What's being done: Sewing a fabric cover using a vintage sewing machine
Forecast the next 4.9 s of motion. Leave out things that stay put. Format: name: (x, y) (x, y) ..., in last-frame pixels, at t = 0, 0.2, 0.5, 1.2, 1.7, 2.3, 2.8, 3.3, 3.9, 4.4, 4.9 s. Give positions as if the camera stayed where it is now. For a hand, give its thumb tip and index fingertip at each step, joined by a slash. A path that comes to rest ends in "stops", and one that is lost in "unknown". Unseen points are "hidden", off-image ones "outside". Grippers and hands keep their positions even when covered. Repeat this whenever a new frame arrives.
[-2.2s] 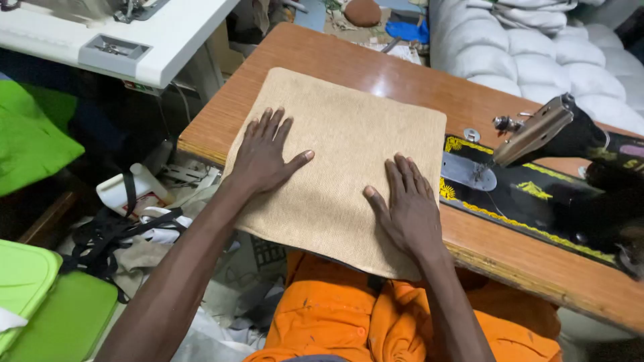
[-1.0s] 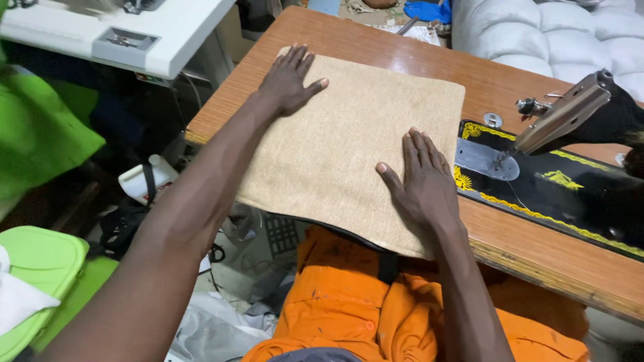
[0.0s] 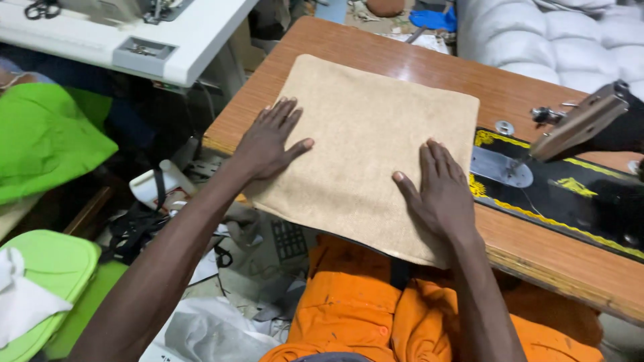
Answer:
beige zippered fabric cover: (367, 156) (368, 154) (371, 132) (374, 106) (376, 101) (373, 100) (370, 100) (369, 101) (369, 104) (372, 100) (369, 96)
left hand: (314, 144)/(302, 112) (317, 139)/(302, 107) (326, 122)/(310, 93) (329, 99)/(315, 68) (333, 101)/(308, 80) (330, 98)/(305, 79) (332, 98)/(306, 79) (333, 97)/(306, 75) (332, 99)/(306, 76) (330, 96)/(304, 74) (287, 129)/(281, 124)
right hand: (393, 173)/(423, 149) (393, 172)/(422, 149) (398, 155)/(425, 133) (411, 132)/(430, 106) (314, 179)/(323, 165) (314, 181)/(317, 181) (322, 180)/(324, 181) (323, 185)/(329, 191) (315, 172)/(320, 177) (403, 259)/(402, 261) outside

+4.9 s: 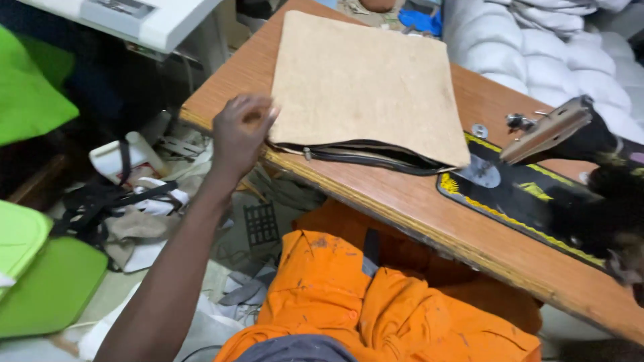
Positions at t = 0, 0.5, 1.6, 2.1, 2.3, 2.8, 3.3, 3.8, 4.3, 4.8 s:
left hand: (280, 111)/(273, 105) (287, 154)/(282, 134) (274, 140)/(269, 134) (274, 141)/(276, 136) (275, 143)/(279, 133) (276, 141)/(276, 135) (337, 159)/(339, 148) (332, 155)/(338, 161) (303, 148)/(308, 153) (282, 147)/(285, 138)
right hand: (601, 338)/(604, 331) (325, 205)/(328, 201) (437, 183)/(442, 187) (433, 195)/(437, 194) (445, 197)/(450, 188) (418, 179)/(415, 175) (370, 171)/(373, 155) (369, 166)/(366, 161) (379, 177)/(374, 166) (425, 185)/(437, 176)

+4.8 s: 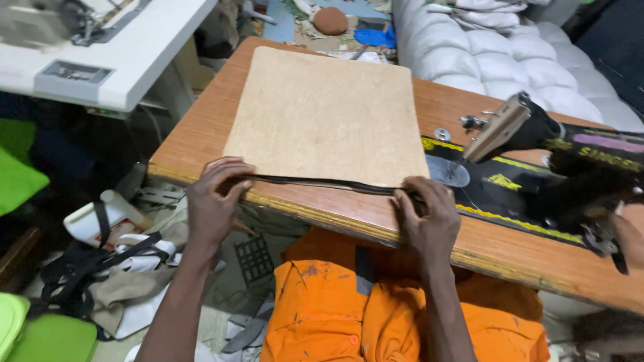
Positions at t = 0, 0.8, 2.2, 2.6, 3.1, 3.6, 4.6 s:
beige zippered fabric cover: (327, 118) (333, 118) (331, 123) (323, 122) (322, 119) (318, 121) (315, 133)
left hand: (252, 180)/(253, 171) (256, 178)/(253, 173) (384, 180)/(389, 175) (414, 144)/(413, 119) (421, 110)/(420, 92) (417, 113)/(405, 89) (359, 101)/(342, 72)
right hand: (396, 191)/(405, 182) (391, 191)/(397, 186) (396, 199)/(388, 193) (394, 201)/(385, 194) (394, 202)/(389, 189) (398, 203)/(391, 189) (398, 209)/(389, 195)

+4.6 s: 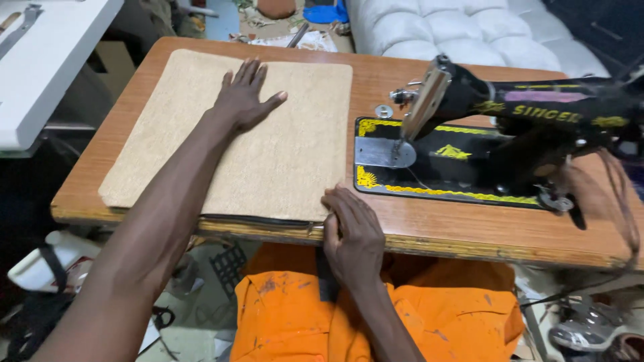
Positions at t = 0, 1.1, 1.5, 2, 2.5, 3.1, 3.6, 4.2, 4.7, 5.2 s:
beige zippered fabric cover: (236, 141) (236, 170) (232, 211) (253, 247) (268, 244) (270, 234) (261, 234) (264, 235) (264, 230) (262, 228)
thin sewing thread: (415, 179) (415, 179) (415, 179) (415, 179) (415, 179) hidden hidden (427, 170) (403, 159) (403, 151)
left hand: (286, 94)/(265, 63) (355, 129)/(356, 102) (360, 168)/(362, 132) (388, 205)/(390, 164) (392, 204)/(392, 162) (397, 198)/(391, 166) (396, 198)/(387, 164) (398, 194)/(386, 162) (397, 194)/(385, 164) (395, 197)/(387, 159)
right hand: (337, 212)/(324, 199) (341, 261)/(336, 254) (339, 329)/(341, 311) outside/(363, 344) (401, 335)/(391, 329) (410, 172)/(420, 168) (435, 174)/(440, 178) (442, 177)/(447, 179) (402, 153)/(408, 148) (406, 149)/(415, 151)

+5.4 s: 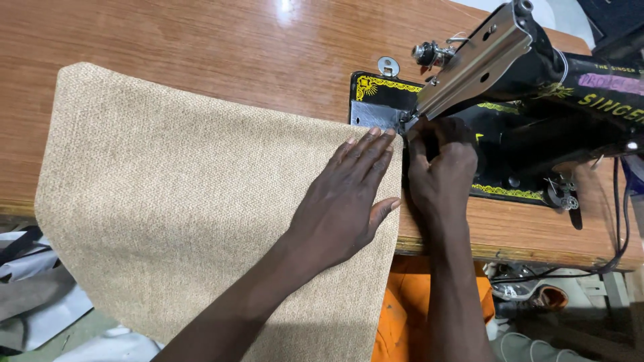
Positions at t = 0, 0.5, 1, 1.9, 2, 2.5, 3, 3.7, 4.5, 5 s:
beige zippered fabric cover: (221, 219) (209, 225) (214, 232) stops
thin sewing thread: (406, 135) (408, 136) (410, 138) (408, 134) (408, 135) (415, 139) (407, 135) (422, 134) (402, 131) (396, 127)
left hand: (397, 199)/(394, 146) (398, 190)/(403, 150) (405, 143)/(408, 136) (406, 129)/(405, 128) (405, 128)/(403, 124) (410, 123)/(411, 130) (405, 114)/(402, 117) (417, 127)/(417, 127) (367, 133)/(368, 131) (378, 133)/(379, 134)
right hand: (416, 136)/(415, 125) (425, 144)/(422, 134) (420, 138)/(414, 134) outside outside outside outside outside (416, 158)/(429, 136) (408, 141)/(416, 142)

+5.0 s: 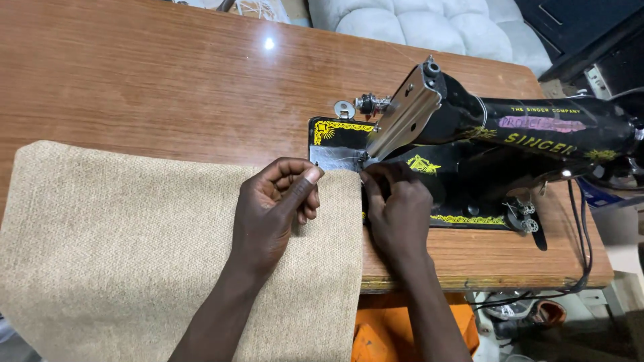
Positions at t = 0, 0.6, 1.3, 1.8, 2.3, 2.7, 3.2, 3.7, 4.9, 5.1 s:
beige zippered fabric cover: (181, 271) (181, 271) (181, 271) (181, 271) (186, 274) (188, 268) (185, 270) (188, 281) (200, 270) (200, 266)
thin sewing thread: (340, 163) (354, 169) (398, 197) hidden hidden hidden hidden hidden hidden hidden
left hand: (314, 173)/(319, 172) (317, 180)/(320, 180) (423, 273)/(417, 264) outside/(444, 333) (340, 215)/(333, 182) (350, 218)/(343, 177) (353, 218)/(350, 180) (354, 226)/(351, 188) (360, 207)/(356, 171) (358, 202)/(356, 160)
right hand: (356, 173)/(366, 173) (398, 185)/(392, 186) (441, 208)/(435, 206) (370, 235)/(374, 198) (413, 153)/(406, 136) (414, 109)/(394, 84) (434, 126)/(426, 110) (356, 224)/(357, 206) (366, 202)/(361, 182) (365, 196)/(360, 175)

